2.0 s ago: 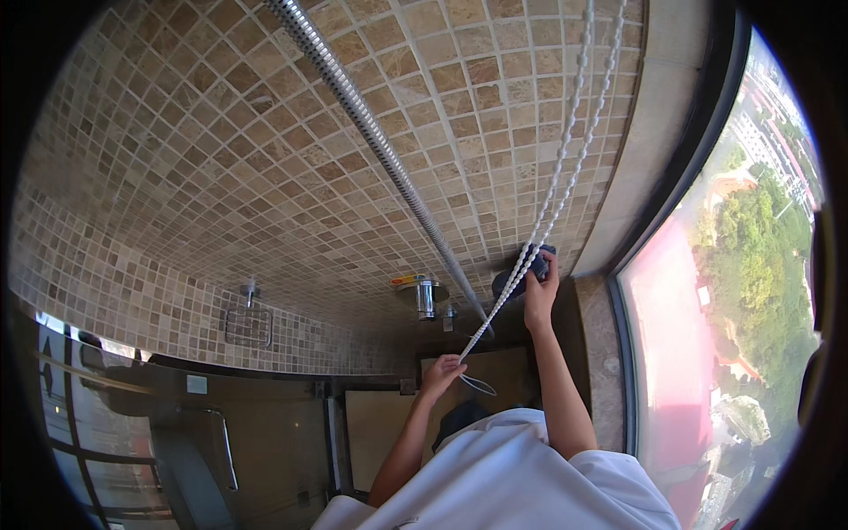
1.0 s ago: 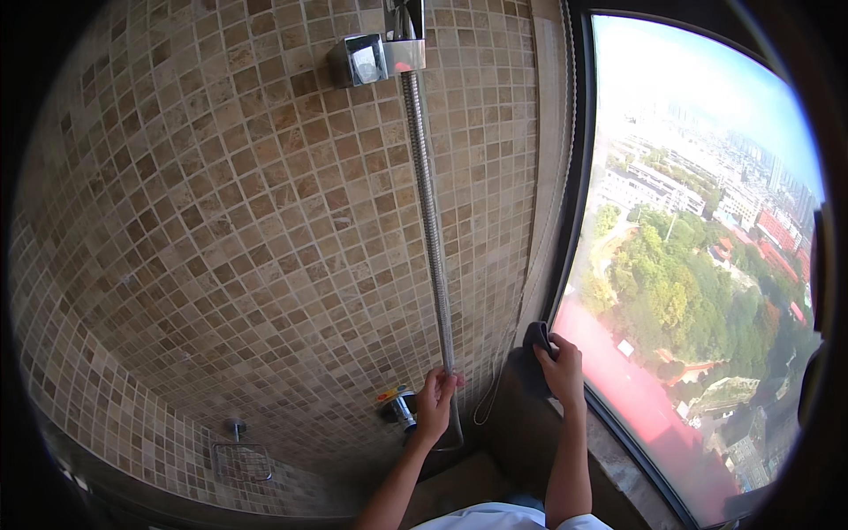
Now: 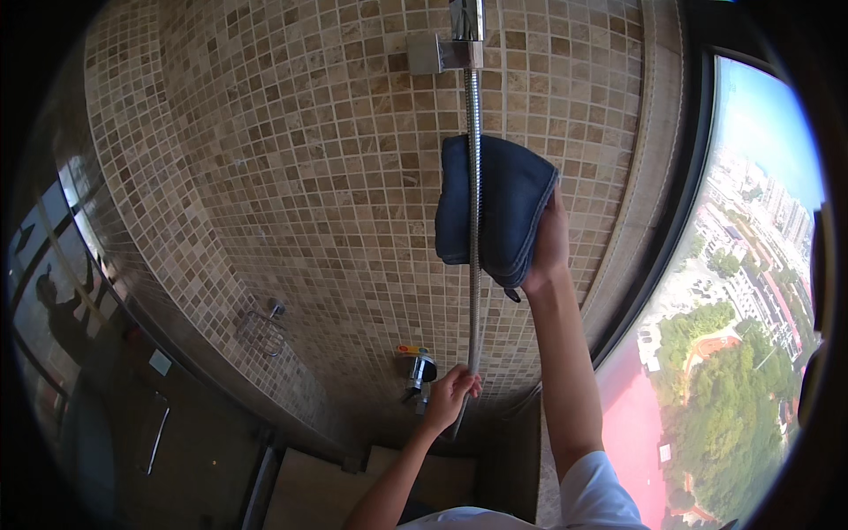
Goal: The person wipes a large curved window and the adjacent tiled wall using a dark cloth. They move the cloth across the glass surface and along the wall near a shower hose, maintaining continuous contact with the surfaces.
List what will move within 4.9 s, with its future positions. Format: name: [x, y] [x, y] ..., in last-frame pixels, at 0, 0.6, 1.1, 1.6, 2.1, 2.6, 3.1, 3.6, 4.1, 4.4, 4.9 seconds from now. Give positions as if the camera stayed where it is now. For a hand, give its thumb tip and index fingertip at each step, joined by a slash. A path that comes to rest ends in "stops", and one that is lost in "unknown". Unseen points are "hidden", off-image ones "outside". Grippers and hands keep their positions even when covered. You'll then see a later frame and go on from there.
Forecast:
dark blue cloth: [496, 207] [473, 207] [464, 282] [465, 207] [463, 230] [452, 305] [448, 325] [445, 334] [444, 323] [457, 266] [453, 252]
metal shower hose: [474, 258] [484, 284] [500, 237] [496, 256] [505, 246] [485, 238] [473, 243] [465, 251] [477, 242] [495, 232] [504, 241]
left hand: [472, 378]/[477, 379] [480, 368]/[483, 371] [468, 363]/[471, 365] [471, 358]/[474, 365] [468, 359]/[471, 364] [459, 363]/[461, 369] [456, 360]/[458, 365] [449, 363]/[451, 368] [451, 359]/[456, 368] [460, 362]/[463, 373] [464, 359]/[466, 368]
right hand: [550, 174]/[494, 171] [484, 152]/[465, 198] [459, 256]/[453, 282] [460, 165]/[459, 196] [460, 183]/[458, 209] [448, 274]/[447, 286] [441, 295]/[441, 305] [439, 305]/[437, 318] [437, 289]/[435, 301] [455, 230]/[451, 250] [454, 215]/[451, 237]

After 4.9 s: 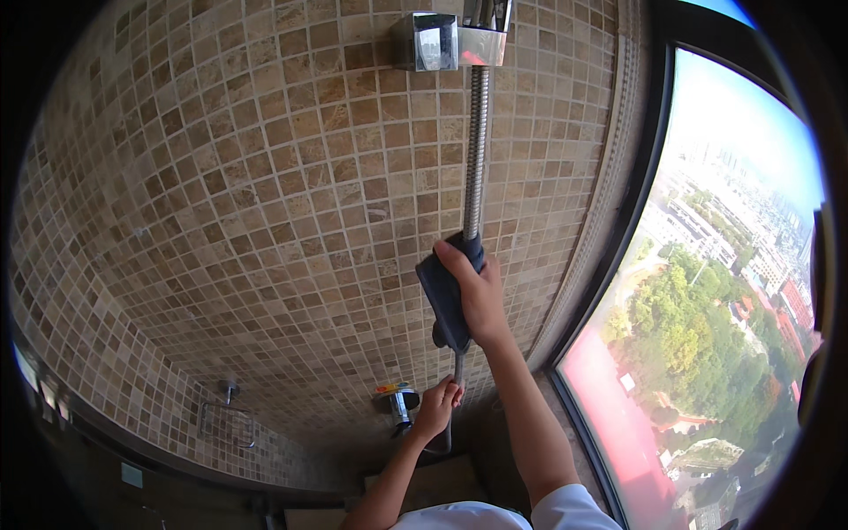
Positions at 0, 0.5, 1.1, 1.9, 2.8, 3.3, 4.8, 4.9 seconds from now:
dark blue cloth: [447, 289] [459, 283] [454, 257] [465, 398] [455, 287] [486, 394] [493, 413] [490, 419]
metal shower hose: [469, 252] [472, 276] [470, 252] [458, 267] [473, 256] [482, 269] [476, 276] [476, 276]
left hand: [457, 383]/[461, 390] [457, 401]/[463, 402] [449, 408]/[454, 413] [461, 407]/[464, 409] [475, 412]/[475, 419] [461, 418]/[462, 421] [450, 394]/[459, 405] [445, 401]/[455, 410]
right hand: [441, 245]/[436, 271] [457, 212]/[447, 241] [453, 187]/[436, 225] [443, 380]/[442, 384] [446, 243]/[439, 263] [504, 382]/[496, 392] [520, 387]/[499, 395] [516, 394]/[497, 404]

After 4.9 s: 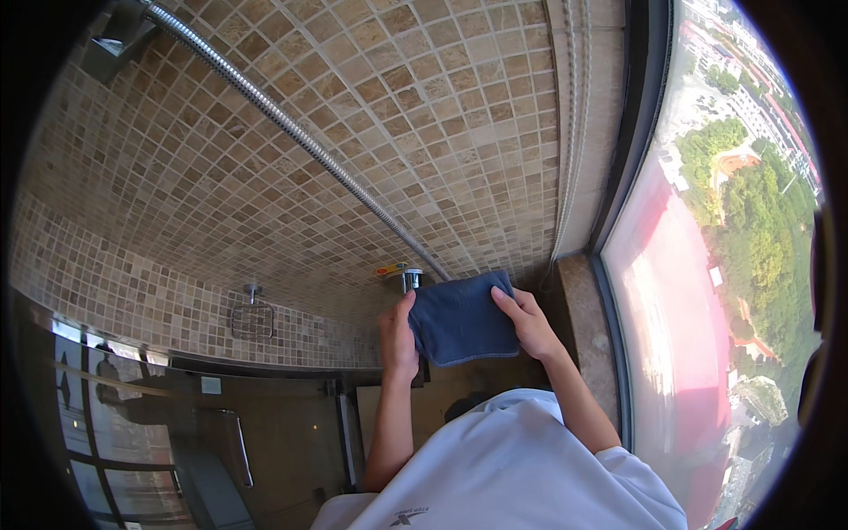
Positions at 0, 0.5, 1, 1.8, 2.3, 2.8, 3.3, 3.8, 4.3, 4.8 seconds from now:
dark blue cloth: [462, 318] [431, 340] [349, 269] [450, 168] [402, 69] [382, 129] [386, 157] [390, 164] [418, 195] [413, 162]
left hand: [408, 292]/[423, 303] [387, 289]/[401, 306] [295, 271]/[315, 270] [322, 288]/[334, 291] [344, 286]/[355, 288] [359, 305]/[372, 306] [350, 303]/[362, 304] [337, 304]/[350, 307] [339, 318]/[347, 327] [345, 304]/[347, 318]
right hand: [494, 291]/[478, 299] [443, 330]/[431, 312] [341, 257]/[354, 245] [459, 149]/[460, 176] [349, 108]/[368, 57] [323, 173]/[335, 130] [349, 177]/[380, 140] [358, 178]/[387, 146] [382, 198]/[423, 180] [370, 187]/[410, 162]

